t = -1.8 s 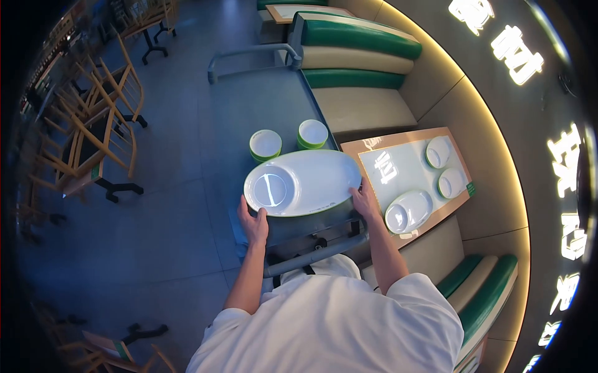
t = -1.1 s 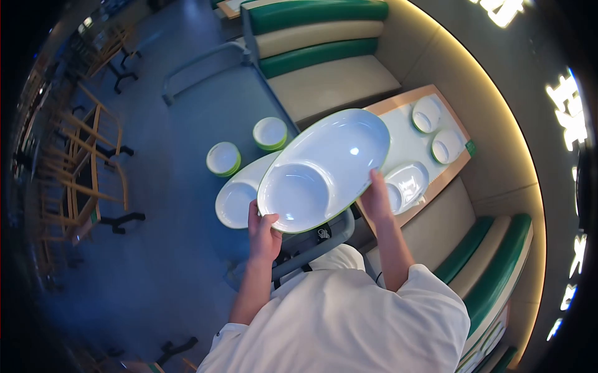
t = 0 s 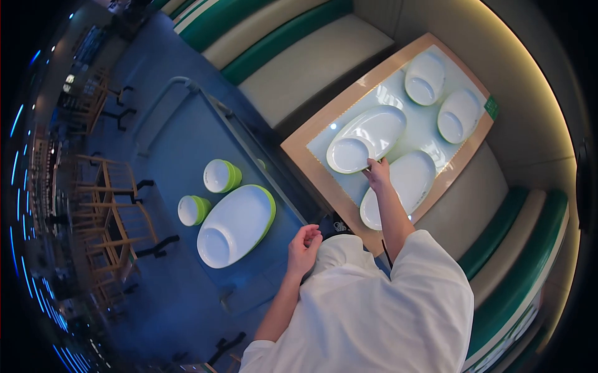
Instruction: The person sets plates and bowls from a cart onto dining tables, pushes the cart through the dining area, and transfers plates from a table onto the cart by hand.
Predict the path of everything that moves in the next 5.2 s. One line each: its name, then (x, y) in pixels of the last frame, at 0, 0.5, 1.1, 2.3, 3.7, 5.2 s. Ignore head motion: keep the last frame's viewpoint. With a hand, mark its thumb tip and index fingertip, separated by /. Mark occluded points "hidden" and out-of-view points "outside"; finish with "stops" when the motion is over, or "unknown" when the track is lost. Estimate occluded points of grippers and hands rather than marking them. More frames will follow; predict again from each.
grey service cart: (215, 186) (215, 186) (215, 186) (175, 140) (153, 81) (152, 53)
left hand: (320, 236)/(317, 227) (318, 233)/(315, 225) (244, 276)/(234, 267) (176, 219)/(178, 219) (132, 118)/(136, 123) (130, 71)/(131, 74)
right hand: (366, 159)/(372, 152) (361, 155)/(367, 152) (324, 195)/(334, 175) (209, 172)/(215, 169) (150, 88)/(156, 87) (145, 46)/(149, 46)

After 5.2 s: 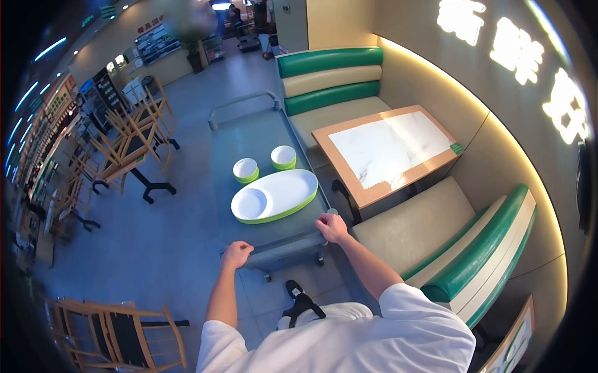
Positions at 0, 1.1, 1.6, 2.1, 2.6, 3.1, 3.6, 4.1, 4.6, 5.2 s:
grey service cart: (266, 177) (260, 144) (266, 137) (268, 129) (268, 129) (268, 129) (268, 129) (266, 133) (265, 134) (265, 142)
left hand: (254, 247)/(251, 249) (263, 176)/(261, 183) (267, 162)/(266, 171) (223, 167)/(232, 170) (185, 162)/(191, 166) (179, 151)/(179, 155) (174, 151)/(174, 153) (194, 109)/(193, 111) (240, 81)/(243, 82) (250, 78)/(253, 81)
right hand: (318, 222)/(319, 222) (307, 148)/(309, 151) (306, 133)/(311, 142) (222, 112)/(226, 114) (199, 130)/(206, 128) (222, 82)/(229, 83) (233, 73)/(238, 74) (229, 77)/(232, 79) (234, 75)/(237, 77) (247, 70)/(248, 72)

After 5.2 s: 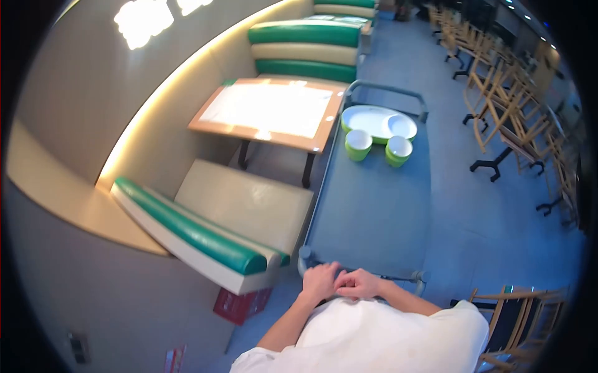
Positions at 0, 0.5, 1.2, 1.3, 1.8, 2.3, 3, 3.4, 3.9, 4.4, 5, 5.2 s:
grey service cart: (374, 186) (384, 191) (385, 172) (384, 161) (386, 149) (386, 155) (386, 140) (398, 135) (390, 126) (390, 127) (388, 121) (388, 121)
stack of green bowls: (358, 145) (358, 145) (358, 145) (358, 145) (358, 145) (358, 145) (358, 145) (382, 97) (370, 102) (278, 134) (274, 147) (277, 146)
left hand: (342, 276)/(337, 269) (345, 277)/(340, 274) (377, 249)/(370, 247) (378, 232)/(371, 230) (372, 210)/(367, 210) (366, 212)/(365, 212) (370, 121)/(369, 120) (383, 109)/(383, 98) (375, 113)/(374, 110) (285, 140)/(283, 140) (276, 155)/(276, 154) (279, 155)/(280, 153)
right hand: (340, 291)/(338, 291) (392, 280)/(394, 284) (416, 246)/(418, 248) (418, 230)/(420, 233) (415, 216)/(417, 220) (403, 214)/(407, 220) (397, 192)/(404, 199) (402, 186)/(413, 192) (409, 178)/(418, 184) (411, 174)/(417, 181) (369, 158)/(373, 164) (368, 161)/(374, 165)

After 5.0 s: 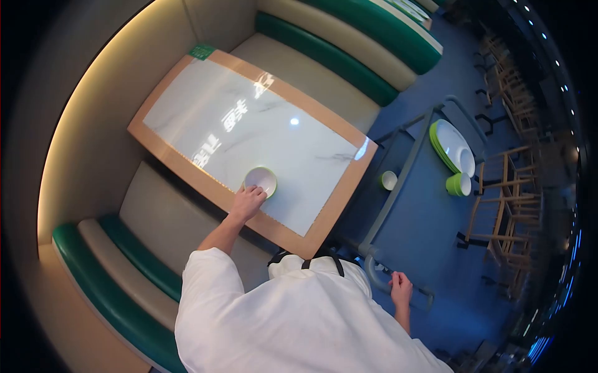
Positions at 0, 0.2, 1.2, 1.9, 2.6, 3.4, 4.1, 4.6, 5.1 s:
stack of green bowls: (458, 185) (458, 185) (459, 182) (445, 196) (402, 213) (307, 239) (319, 227) (320, 217) (320, 218)
stack of green bowls: hidden hidden hidden hidden hidden hidden (297, 231) (268, 224) (287, 216)
left hand: (261, 199)/(262, 197) (266, 199)/(267, 195) (301, 297)/(290, 291) (296, 263)/(290, 258) (364, 234)/(358, 213) (293, 239)/(310, 237) (282, 226)/(283, 221) (257, 222)/(257, 210) (277, 215)/(271, 205)
right hand: (394, 273)/(394, 275) (390, 273)/(392, 274) (457, 192)/(468, 184) (439, 207)/(443, 207) (392, 236)/(400, 229) (309, 264)/(317, 259) (317, 245)/(320, 244) (313, 233)/(315, 228) (317, 235)/(316, 226)

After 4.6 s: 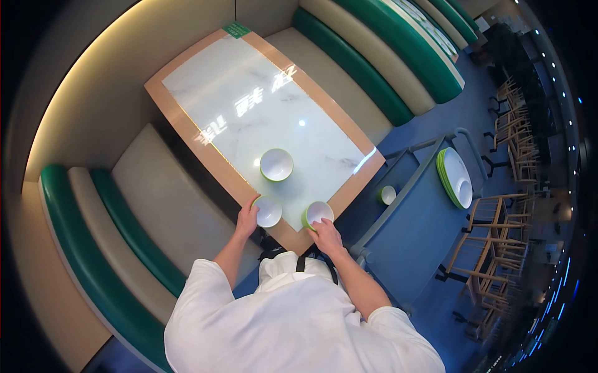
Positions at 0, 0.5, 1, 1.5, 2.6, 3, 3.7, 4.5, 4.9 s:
stack of oval plates: (454, 177) (454, 177) (454, 177) (454, 177) (454, 177) (454, 177) (448, 182) (418, 233) (416, 239)
stack of green bowls: (277, 165) (277, 165) (277, 164) (261, 146) (249, 151) stops
stack of green bowls: (266, 212) (287, 208) stops
left hand: (256, 207)/(258, 196) (277, 205)/(273, 194) (279, 182)/(278, 183) (268, 169)/(269, 163) (251, 170)/(254, 158) (240, 218)/(233, 201) (255, 305)/(247, 299) (274, 234)/(269, 226) (288, 222)/(271, 212)
right hand: (309, 230)/(311, 226) (312, 234)/(312, 225) (311, 235)/(314, 225) (325, 236)/(329, 222) (409, 276)/(411, 273) (443, 219)/(450, 214) (440, 197)/(450, 190) (403, 254)/(418, 243) (400, 261)/(415, 249)

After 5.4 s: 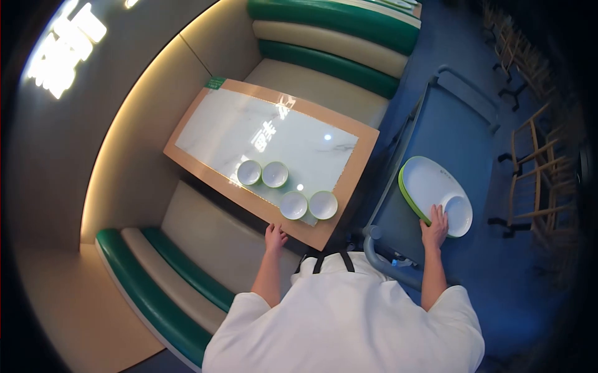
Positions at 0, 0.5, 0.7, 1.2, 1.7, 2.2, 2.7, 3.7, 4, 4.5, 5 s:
white and green oval plate: hidden hidden hidden (438, 191) (434, 195) (441, 201) (447, 197) (236, 160) (203, 161) (206, 149) (207, 147)
left hand: (278, 222)/(272, 222) (274, 215)/(264, 209) (273, 188)/(260, 180) (268, 175)/(259, 172) (281, 180)/(270, 170) (315, 175)/(313, 167) (330, 190)/(330, 185) (230, 186)/(230, 177) (200, 178)/(199, 173) (203, 164)/(202, 161) (203, 155)/(207, 162)
right hand: (423, 223)/(435, 205) (423, 219)/(437, 203) (427, 218)/(439, 206) (433, 236)/(444, 234) (466, 224)/(464, 230) (477, 232)/(472, 236) (479, 233)/(474, 232) (297, 201)/(296, 197) (299, 205)/(297, 206) (298, 200)/(300, 201) (291, 206)/(297, 204)

